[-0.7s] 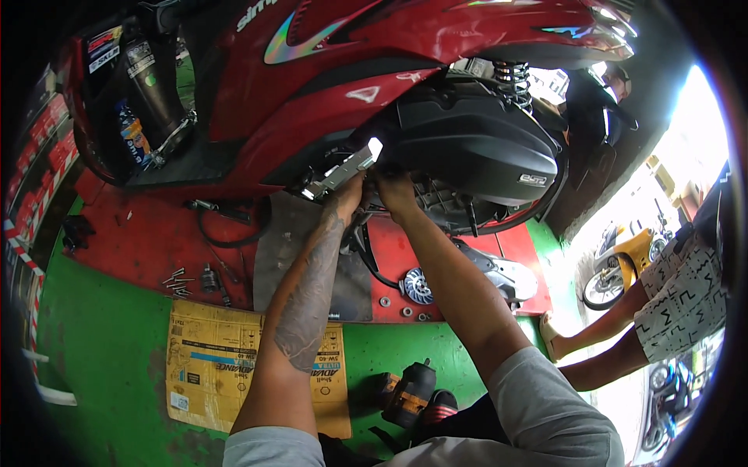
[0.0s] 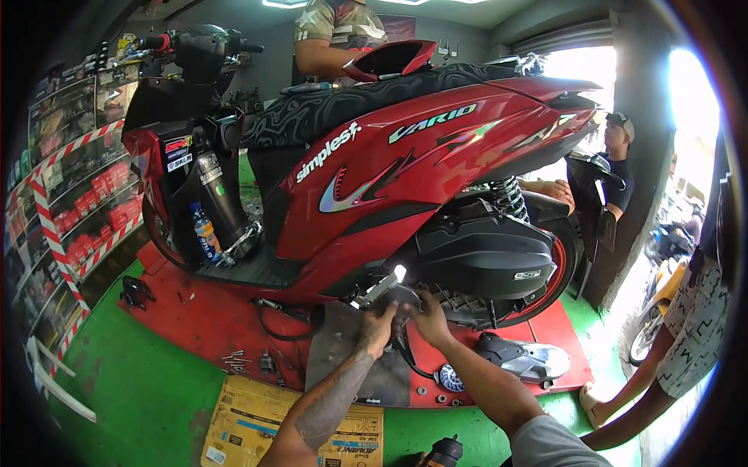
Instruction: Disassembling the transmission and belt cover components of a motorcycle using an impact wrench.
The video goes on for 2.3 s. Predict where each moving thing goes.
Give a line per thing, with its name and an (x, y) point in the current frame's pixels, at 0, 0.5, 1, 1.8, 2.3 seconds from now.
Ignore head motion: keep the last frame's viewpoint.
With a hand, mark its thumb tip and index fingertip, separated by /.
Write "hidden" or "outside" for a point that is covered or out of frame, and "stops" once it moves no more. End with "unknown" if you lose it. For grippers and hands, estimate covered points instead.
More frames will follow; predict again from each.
round metal variator pulley: (401, 300) (469, 339) (470, 352) (468, 358) (467, 367)
left hand: (396, 302)/(400, 311) (450, 341)/(460, 349) (460, 363)/(465, 345) (447, 364)/(456, 346) (450, 371)/(449, 351)
right hand: (407, 306)/(411, 294) (468, 351)/(474, 330) (485, 372)/(483, 362) (486, 383)/(481, 364) (465, 398)/(480, 338)

